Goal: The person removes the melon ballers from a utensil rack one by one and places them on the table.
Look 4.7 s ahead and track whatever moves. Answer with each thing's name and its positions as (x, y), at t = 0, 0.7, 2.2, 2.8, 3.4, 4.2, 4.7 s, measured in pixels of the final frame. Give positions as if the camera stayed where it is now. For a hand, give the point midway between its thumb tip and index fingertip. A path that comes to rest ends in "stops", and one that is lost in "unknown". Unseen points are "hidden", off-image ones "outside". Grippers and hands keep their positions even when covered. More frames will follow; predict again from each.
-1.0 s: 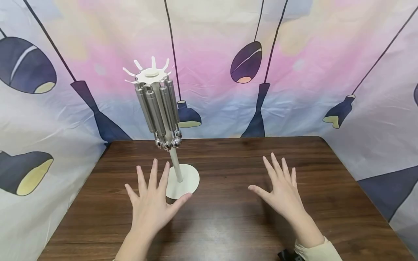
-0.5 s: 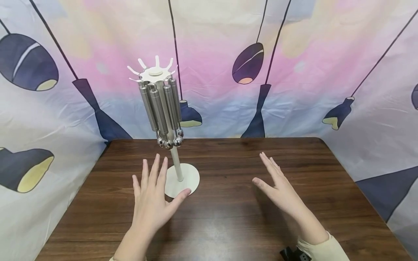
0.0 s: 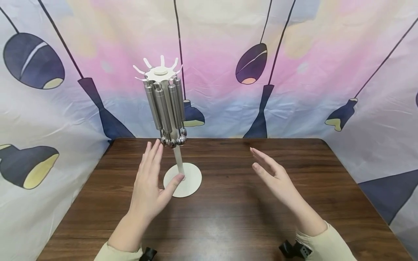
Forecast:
steel melon baller with oval scoop: hidden hidden (179, 109) (179, 109) (180, 110) (189, 105) (196, 100)
left hand: (165, 160) (141, 118) (156, 78) unknown
right hand: (247, 157) (233, 137) (191, 105) (178, 102) (174, 102) (181, 100) (189, 94)

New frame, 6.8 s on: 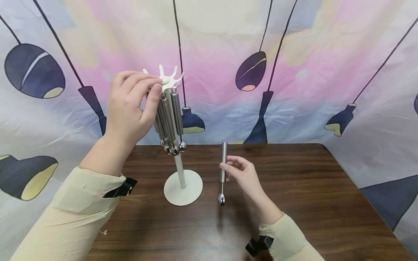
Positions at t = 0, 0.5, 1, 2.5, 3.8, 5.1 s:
steel melon baller with oval scoop: (223, 171) (220, 188) (219, 196) (217, 203) stops
left hand: (154, 84) (153, 84) (141, 74) (147, 75) (142, 75) (140, 74)
right hand: (217, 162) (214, 180) (213, 187) (211, 193) (210, 185) (183, 125)

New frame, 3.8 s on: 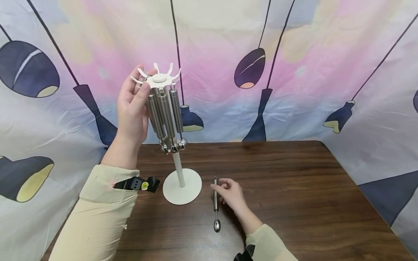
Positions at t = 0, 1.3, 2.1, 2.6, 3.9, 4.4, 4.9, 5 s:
steel melon baller with large round scoop: (177, 118) (177, 118) (177, 118) (178, 119) (195, 124) (205, 135) (217, 147) (218, 151)
right hand: (210, 184) (181, 124) (171, 115) (172, 116) (188, 122) (199, 132) (210, 144) (212, 147)

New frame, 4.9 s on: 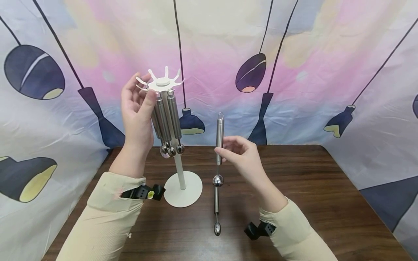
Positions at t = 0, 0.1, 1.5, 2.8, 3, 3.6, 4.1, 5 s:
steel melon baller with large round scoop: (219, 149) (220, 152) (231, 183) (227, 202) (228, 203) (227, 206) stops
right hand: (213, 146) (214, 149) (226, 178) (222, 195) (222, 197) stops

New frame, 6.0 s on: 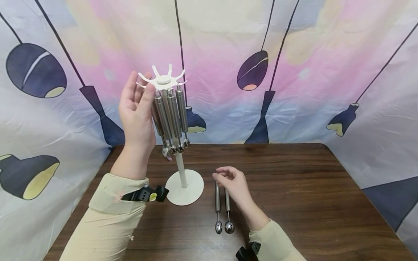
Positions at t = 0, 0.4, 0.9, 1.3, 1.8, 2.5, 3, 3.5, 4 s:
steel melon baller with narrow oval scoop: (183, 117) (183, 117) (183, 117) (183, 117) (183, 118) (190, 115) (198, 121) (205, 133) (217, 141)
left hand: (137, 78) (138, 78) (144, 77) stops
right hand: (209, 174) (205, 162) (195, 145) (187, 134) (178, 124) (185, 122) (193, 130) (199, 140) (211, 148)

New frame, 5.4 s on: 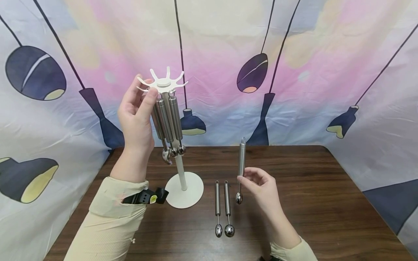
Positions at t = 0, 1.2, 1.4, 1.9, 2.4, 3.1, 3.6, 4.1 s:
steel melon baller with narrow oval scoop: (241, 171) (243, 189) (242, 192) (241, 197) (240, 203) (238, 207) stops
right hand: (236, 176) (237, 191) (236, 193) (236, 198) (235, 202) (233, 207) stops

